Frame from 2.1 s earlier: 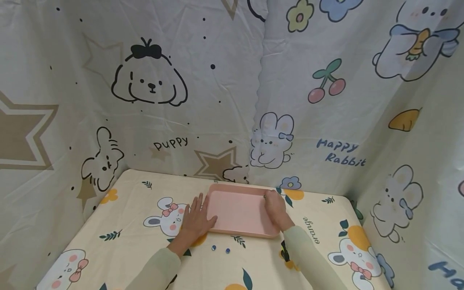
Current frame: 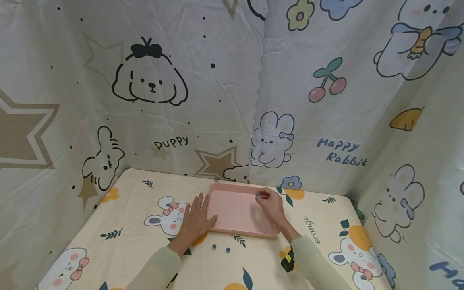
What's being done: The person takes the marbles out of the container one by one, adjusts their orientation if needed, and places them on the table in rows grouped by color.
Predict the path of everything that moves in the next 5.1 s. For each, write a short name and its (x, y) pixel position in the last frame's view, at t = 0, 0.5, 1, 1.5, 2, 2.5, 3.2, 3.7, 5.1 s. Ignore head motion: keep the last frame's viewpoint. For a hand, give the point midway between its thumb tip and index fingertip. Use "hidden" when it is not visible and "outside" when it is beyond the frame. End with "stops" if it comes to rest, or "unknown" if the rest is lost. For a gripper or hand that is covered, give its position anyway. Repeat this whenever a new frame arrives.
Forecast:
blue glass marble: (257, 195) (255, 200) (253, 215) (246, 239) (243, 250) (241, 252) stops
right hand: (256, 193) (254, 199) (251, 214) (245, 236) (242, 248) (240, 251) (239, 252) (238, 249) (266, 195)

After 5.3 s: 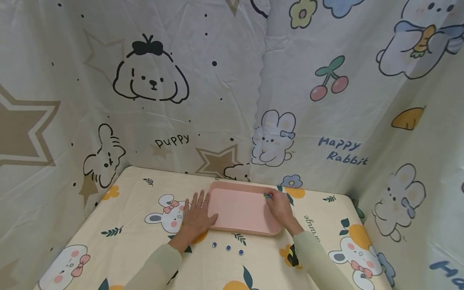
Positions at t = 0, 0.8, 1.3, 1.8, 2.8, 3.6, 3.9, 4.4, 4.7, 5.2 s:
blue glass marble: hidden hidden hidden hidden (257, 199) (257, 208) (257, 217) (257, 241) (255, 248) (253, 253)
right hand: (267, 193) (266, 195) (266, 195) (266, 194) (255, 198) (254, 206) (255, 216) (255, 239) (254, 246) (251, 249)

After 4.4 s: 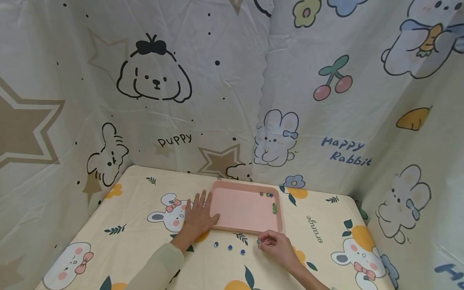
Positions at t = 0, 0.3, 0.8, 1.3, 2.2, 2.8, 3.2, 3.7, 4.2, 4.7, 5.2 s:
blue glass marble: (259, 241) (257, 248) (255, 253) stops
right hand: (257, 239) (255, 246) (253, 249) (253, 251) (259, 226) (267, 199) (269, 193) stops

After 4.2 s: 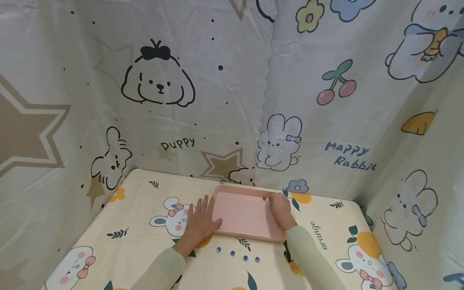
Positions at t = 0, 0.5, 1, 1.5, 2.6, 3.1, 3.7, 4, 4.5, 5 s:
blue glass marble: hidden hidden hidden (274, 200) (271, 238) (269, 250) (269, 258) stops
right hand: (271, 198) (271, 198) (272, 196) (272, 199) (270, 237) (268, 249) (268, 255) (268, 256) (267, 256) (271, 243)

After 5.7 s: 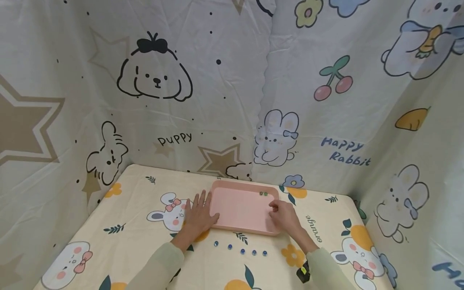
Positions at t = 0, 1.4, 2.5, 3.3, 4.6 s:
green glass marble: hidden hidden (227, 248) (213, 262) (212, 261)
right hand: (268, 207) (265, 210) (226, 245) (214, 260) (236, 229)

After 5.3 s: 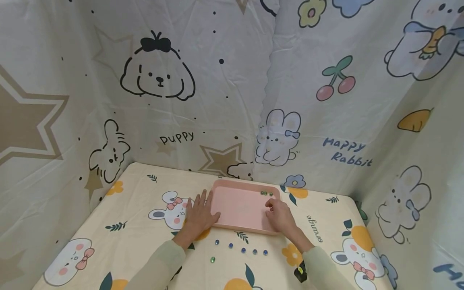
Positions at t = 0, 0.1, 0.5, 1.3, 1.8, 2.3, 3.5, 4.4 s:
green glass marble: hidden hidden hidden hidden (259, 214) (248, 222) (227, 258) (225, 264)
right hand: (264, 208) (266, 207) (269, 206) (267, 205) (257, 211) (246, 219) (227, 259) (224, 263)

